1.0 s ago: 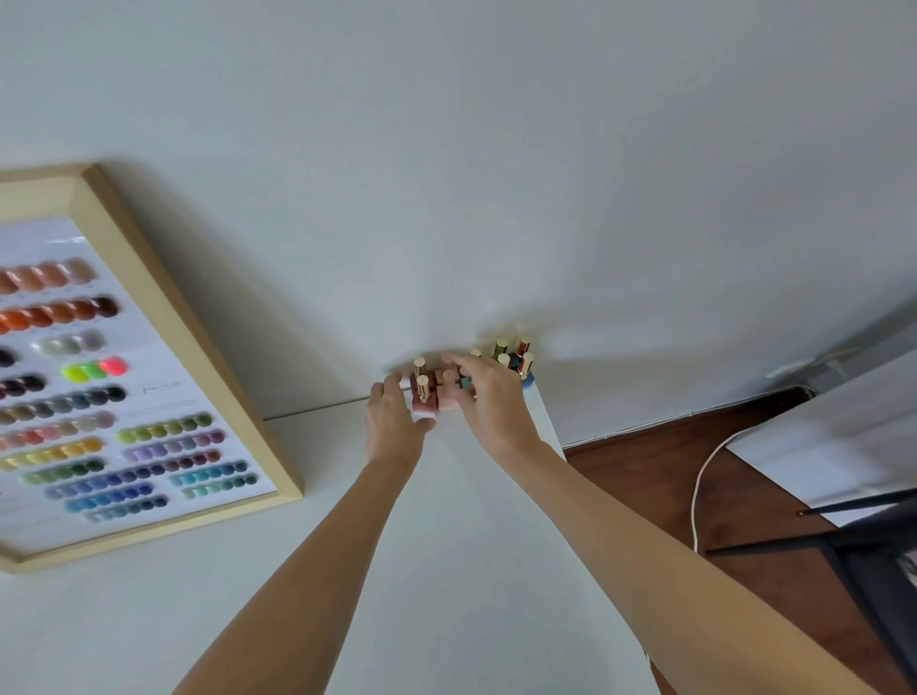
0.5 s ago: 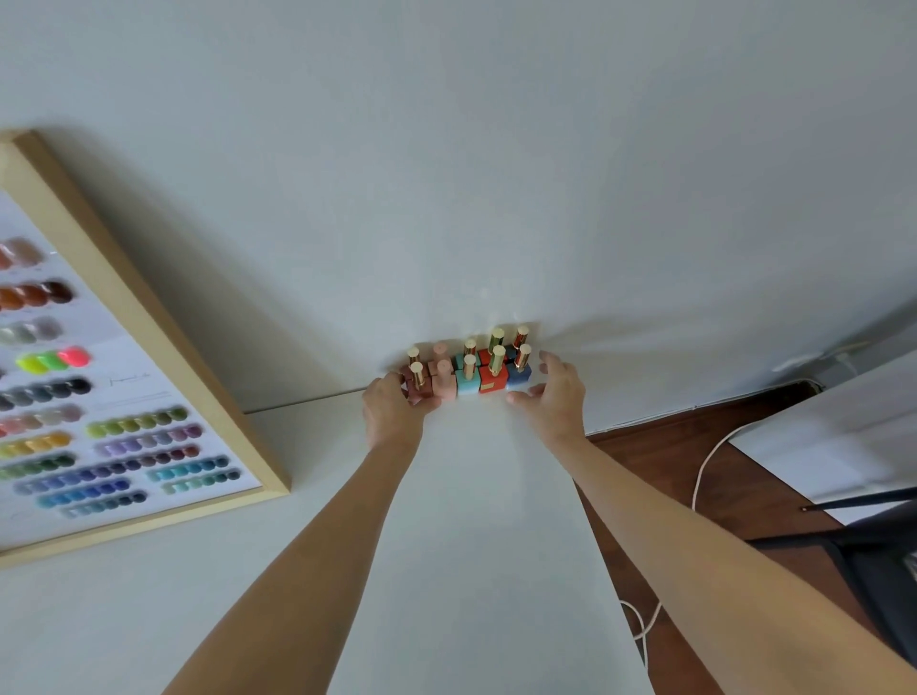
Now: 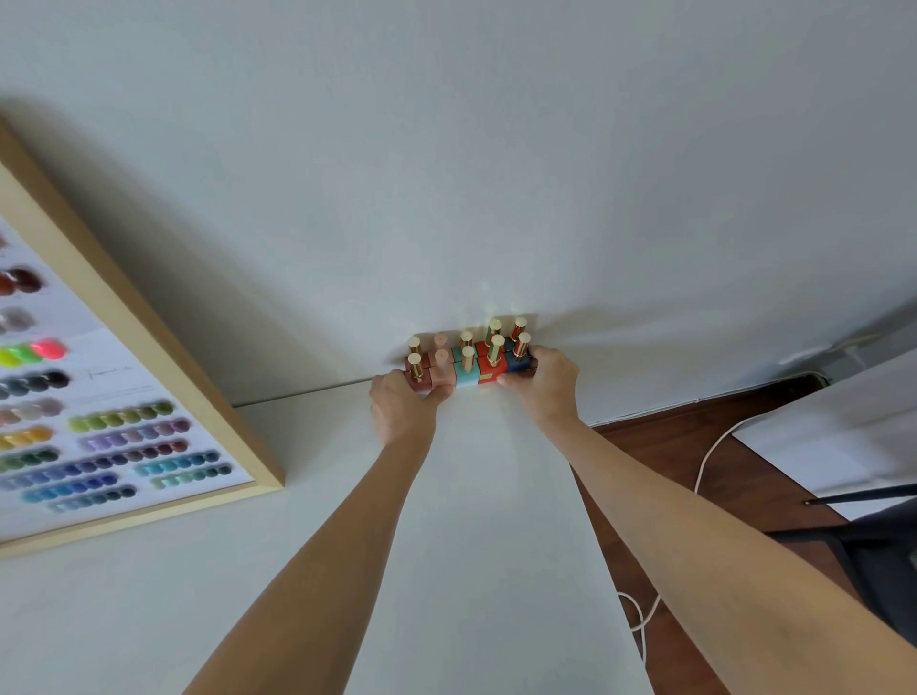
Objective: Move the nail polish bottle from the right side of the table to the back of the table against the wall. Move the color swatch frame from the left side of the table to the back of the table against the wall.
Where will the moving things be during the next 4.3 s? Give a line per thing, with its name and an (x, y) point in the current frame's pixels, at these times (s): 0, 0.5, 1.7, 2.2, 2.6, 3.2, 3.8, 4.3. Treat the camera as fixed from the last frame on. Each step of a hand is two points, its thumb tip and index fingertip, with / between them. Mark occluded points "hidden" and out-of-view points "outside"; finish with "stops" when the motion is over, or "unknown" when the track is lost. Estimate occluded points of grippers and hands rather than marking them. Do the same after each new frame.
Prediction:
left hand: (450, 384)/(428, 394) (448, 390)/(422, 398) outside outside outside outside outside outside
right hand: (497, 380)/(512, 364) (500, 381)/(508, 370) outside outside outside outside outside outside

